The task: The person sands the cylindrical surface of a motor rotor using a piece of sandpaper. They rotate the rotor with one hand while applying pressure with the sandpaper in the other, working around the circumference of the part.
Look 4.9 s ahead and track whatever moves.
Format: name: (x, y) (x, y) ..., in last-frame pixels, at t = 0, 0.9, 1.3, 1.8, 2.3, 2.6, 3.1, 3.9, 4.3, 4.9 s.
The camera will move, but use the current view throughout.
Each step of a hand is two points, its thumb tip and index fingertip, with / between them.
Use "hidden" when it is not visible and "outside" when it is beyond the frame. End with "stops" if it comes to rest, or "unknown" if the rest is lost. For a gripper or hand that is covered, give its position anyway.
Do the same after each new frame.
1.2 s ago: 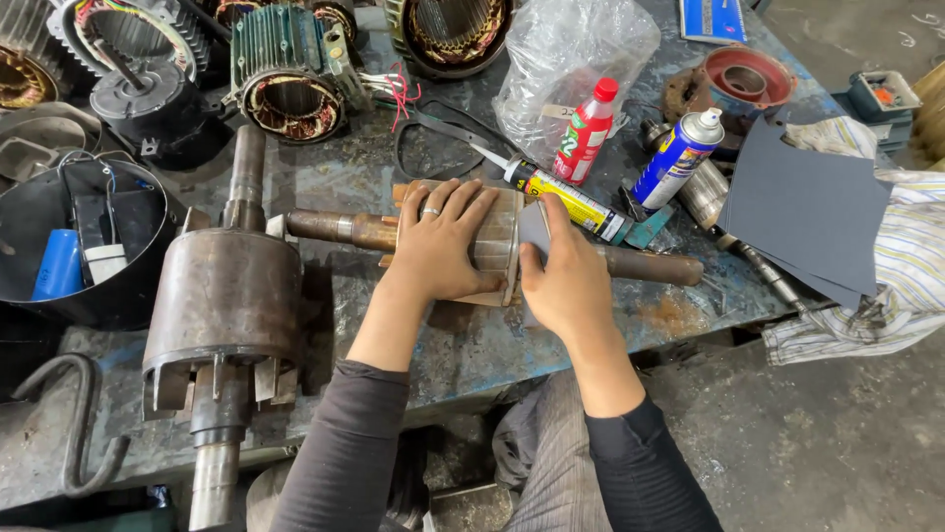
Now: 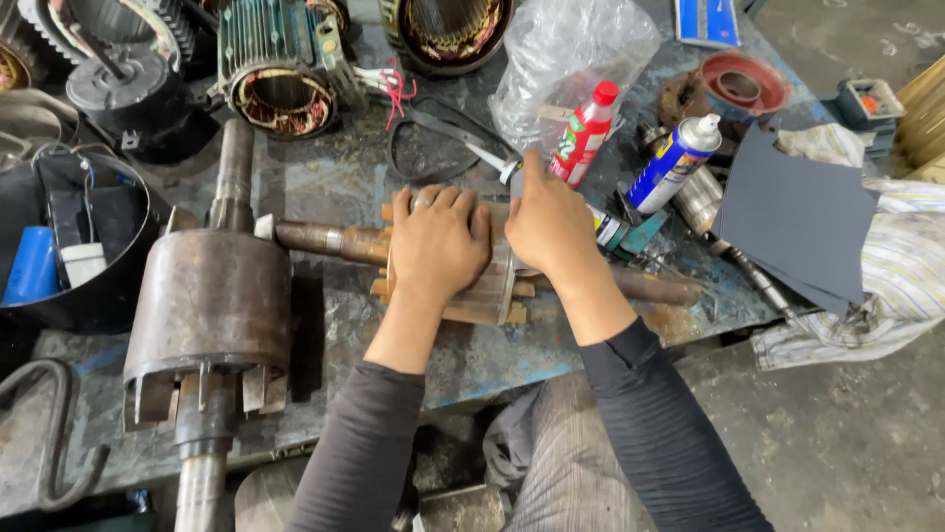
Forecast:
folded gray sandpaper piece: hidden hidden hidden hidden hidden hidden (503, 275) (541, 377) (539, 381) (530, 393)
left hand: (486, 213)/(474, 202) (480, 216)/(471, 207) (479, 212)/(473, 205) (476, 208)/(471, 202) (472, 212)/(470, 212) (470, 211)/(470, 208) (471, 200)/(472, 201) (533, 348)/(512, 304) (531, 353)/(520, 306) (511, 350)/(508, 321)
right hand: (513, 207)/(526, 160) (522, 208)/(512, 153) (514, 198)/(511, 146) (512, 167)/(505, 123) (505, 177)/(491, 127) (506, 187)/(499, 142) (507, 277)/(508, 221) (543, 333)/(527, 315) (535, 341)/(514, 322) (526, 357)/(509, 340)

